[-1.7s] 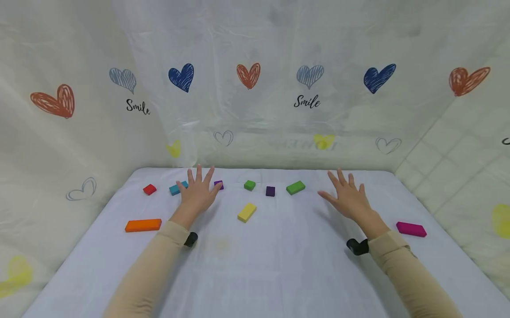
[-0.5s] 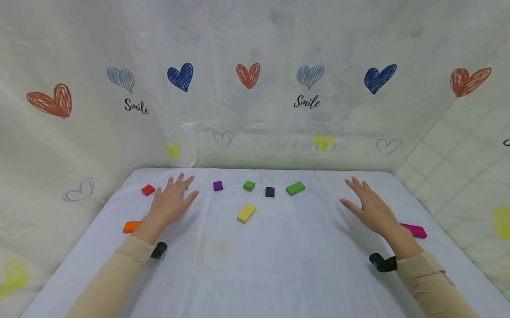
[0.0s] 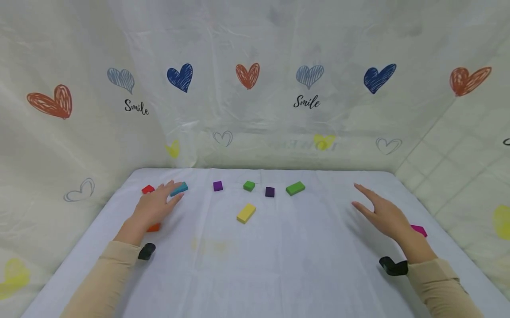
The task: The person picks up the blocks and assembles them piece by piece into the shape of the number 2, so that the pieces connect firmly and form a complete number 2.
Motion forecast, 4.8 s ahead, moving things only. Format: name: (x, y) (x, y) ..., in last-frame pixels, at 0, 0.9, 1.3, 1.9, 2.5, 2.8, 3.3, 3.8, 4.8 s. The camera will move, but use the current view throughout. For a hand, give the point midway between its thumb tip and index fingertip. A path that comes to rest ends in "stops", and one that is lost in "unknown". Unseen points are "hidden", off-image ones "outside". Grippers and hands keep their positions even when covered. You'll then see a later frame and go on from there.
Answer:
long orange block: (149, 227) (149, 227) (149, 227) (149, 227) (149, 227) (143, 226) (143, 226) (145, 224) (159, 209)
magenta block: (415, 231) (415, 231) (415, 231) (415, 231) (415, 231) (411, 229) (411, 229) (410, 227) (399, 225)
left hand: (188, 190) (169, 197) (158, 205) (151, 217) (155, 227) (155, 229) (157, 228) (158, 225) (172, 211)
right hand: (360, 195) (384, 205) (395, 211) (407, 217) (411, 226) (413, 227) (414, 229) (412, 228) (400, 224)

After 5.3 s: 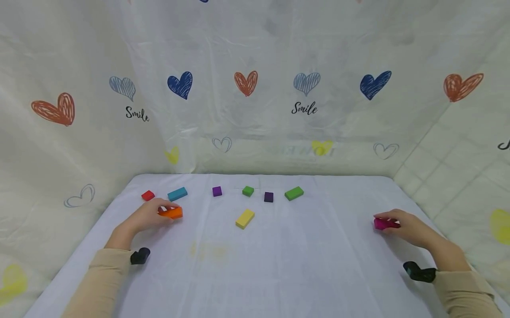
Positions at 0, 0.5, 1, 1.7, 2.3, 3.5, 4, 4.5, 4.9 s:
long orange block: (167, 213) (174, 213) (181, 214) (191, 215) (201, 219) (214, 227) (220, 231) (228, 237) (234, 239)
magenta block: (387, 224) (376, 222) (364, 220) (349, 222) (336, 224) (318, 232) (308, 235) (301, 237) (297, 239)
left hand: (181, 216) (189, 217) (195, 217) (205, 218) (214, 222) (229, 229) (235, 234) (243, 240) (248, 243)
right hand: (388, 226) (376, 224) (364, 223) (348, 226) (337, 228) (319, 235) (310, 239) (302, 241) (298, 242)

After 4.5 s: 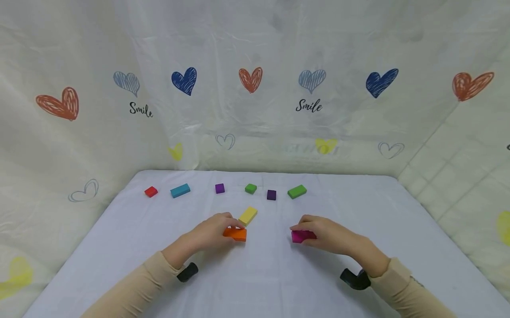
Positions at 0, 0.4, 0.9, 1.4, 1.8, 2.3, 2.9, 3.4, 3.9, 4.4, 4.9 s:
long orange block: (231, 234) (236, 237) (241, 237) (246, 241) (249, 243) stops
magenta block: (304, 236) (300, 237) (294, 238) (290, 239) (287, 241) (286, 243) (283, 244) stops
left hand: (246, 238) (250, 241) (256, 241) (261, 245) (263, 247) (265, 248) (265, 249) (265, 248) (263, 248) (255, 247) (255, 247)
right hand: (305, 240) (300, 241) (294, 241) (291, 242) (287, 245) (285, 247) (283, 247) (282, 249) (284, 249) (291, 249) (291, 249)

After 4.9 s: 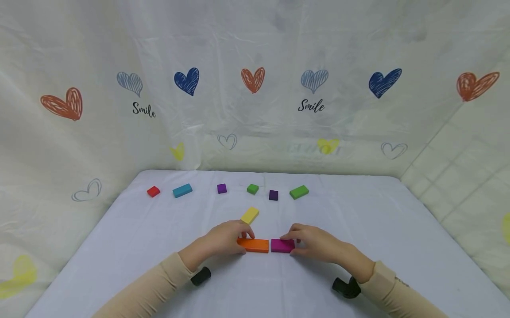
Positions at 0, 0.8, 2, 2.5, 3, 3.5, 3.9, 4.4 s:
left hand: (257, 248) (258, 248) (255, 222) (255, 213) (255, 214) (257, 217) stops
right hand: (293, 250) (291, 250) (286, 248) (279, 249) stops

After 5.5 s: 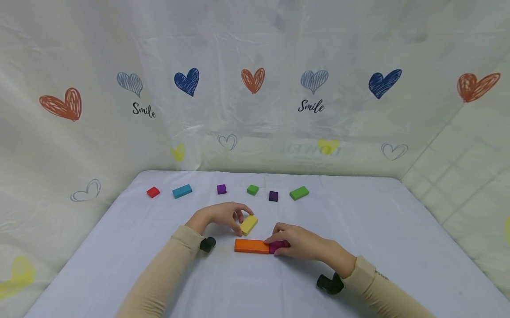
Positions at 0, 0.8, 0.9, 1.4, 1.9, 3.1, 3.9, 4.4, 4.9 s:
left hand: (255, 225) (256, 226) (256, 227) (256, 228) (257, 229) (256, 230) (250, 233) stops

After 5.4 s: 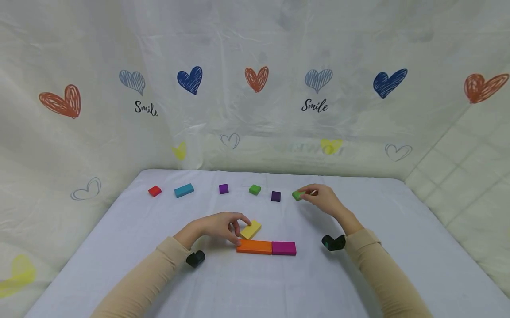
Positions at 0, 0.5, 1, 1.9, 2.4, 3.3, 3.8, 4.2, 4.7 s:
long green block: (301, 193) (301, 193) (302, 192) (301, 192) (301, 192) (296, 197) (292, 200) (285, 203) (277, 205)
right hand: (307, 195) (311, 191) (312, 191) (309, 194) (308, 193) (304, 198) (299, 202) (293, 205) (284, 207)

